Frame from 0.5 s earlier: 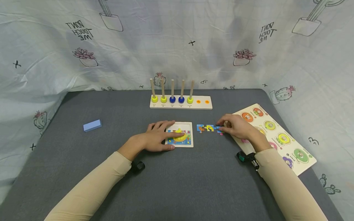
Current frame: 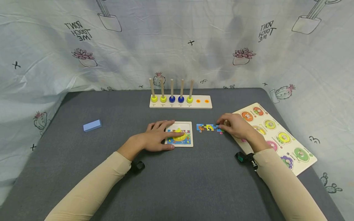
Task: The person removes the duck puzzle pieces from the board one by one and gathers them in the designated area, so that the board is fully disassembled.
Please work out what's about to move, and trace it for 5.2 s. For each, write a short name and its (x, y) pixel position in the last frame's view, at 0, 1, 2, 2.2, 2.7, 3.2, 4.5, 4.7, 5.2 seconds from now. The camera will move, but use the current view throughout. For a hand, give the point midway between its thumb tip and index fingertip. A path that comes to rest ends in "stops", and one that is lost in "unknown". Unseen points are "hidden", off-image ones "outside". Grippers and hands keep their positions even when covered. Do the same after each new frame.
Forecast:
right hand: (217, 126) (213, 125) (183, 125) (179, 126) (172, 129) (169, 131) stops

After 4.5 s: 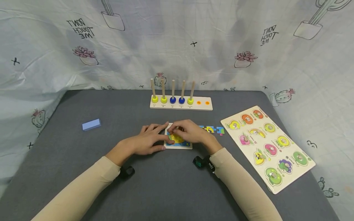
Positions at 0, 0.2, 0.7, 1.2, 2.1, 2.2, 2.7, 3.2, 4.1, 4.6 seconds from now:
blue and green edge jigsaw piece: (170, 134) (170, 134) (170, 133) (170, 132) (172, 132) (171, 132) (171, 131) (173, 130) (185, 128) (193, 130)
right hand: (168, 132) (168, 132) (168, 133) (167, 132) (168, 132) (168, 132) (168, 131) (170, 128) (183, 127) (192, 128)

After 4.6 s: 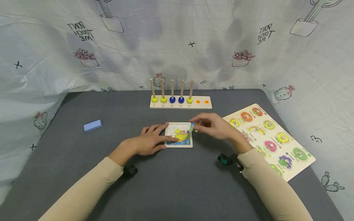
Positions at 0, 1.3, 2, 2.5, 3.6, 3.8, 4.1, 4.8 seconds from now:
blue and green edge jigsaw piece: (193, 128) (200, 135) (201, 136) (200, 136) hidden hidden hidden hidden
right hand: (192, 126) (197, 135) (197, 136) (199, 134) (184, 131) (182, 131) (176, 131) (172, 132)

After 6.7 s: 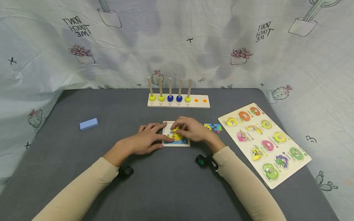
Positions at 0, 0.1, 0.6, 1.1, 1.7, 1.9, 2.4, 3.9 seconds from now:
yellow center jigsaw piece: (176, 131) (176, 130) (178, 130) (183, 129) (195, 129) (198, 129) (207, 133) (209, 136)
right hand: (172, 131) (172, 131) (174, 129) (179, 126) (192, 127) (195, 128) (204, 131) (207, 134)

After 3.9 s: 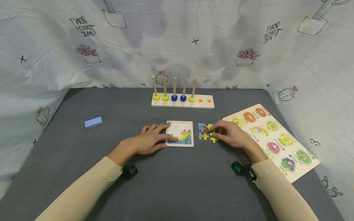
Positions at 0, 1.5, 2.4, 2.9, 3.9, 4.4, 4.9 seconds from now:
right hand: (211, 134) (189, 130) (182, 130) (181, 130) (182, 132) (182, 131) (185, 128)

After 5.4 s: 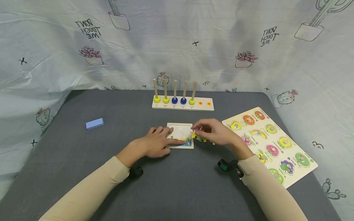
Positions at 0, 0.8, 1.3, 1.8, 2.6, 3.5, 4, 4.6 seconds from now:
yellow, pink and blue edge jigsaw piece: (196, 135) (208, 135) (218, 137) (223, 139) (224, 139) (224, 140) hidden hidden
right hand: (192, 132) (207, 134) (216, 136) (220, 138) (220, 139) (214, 134) (199, 133) (186, 137)

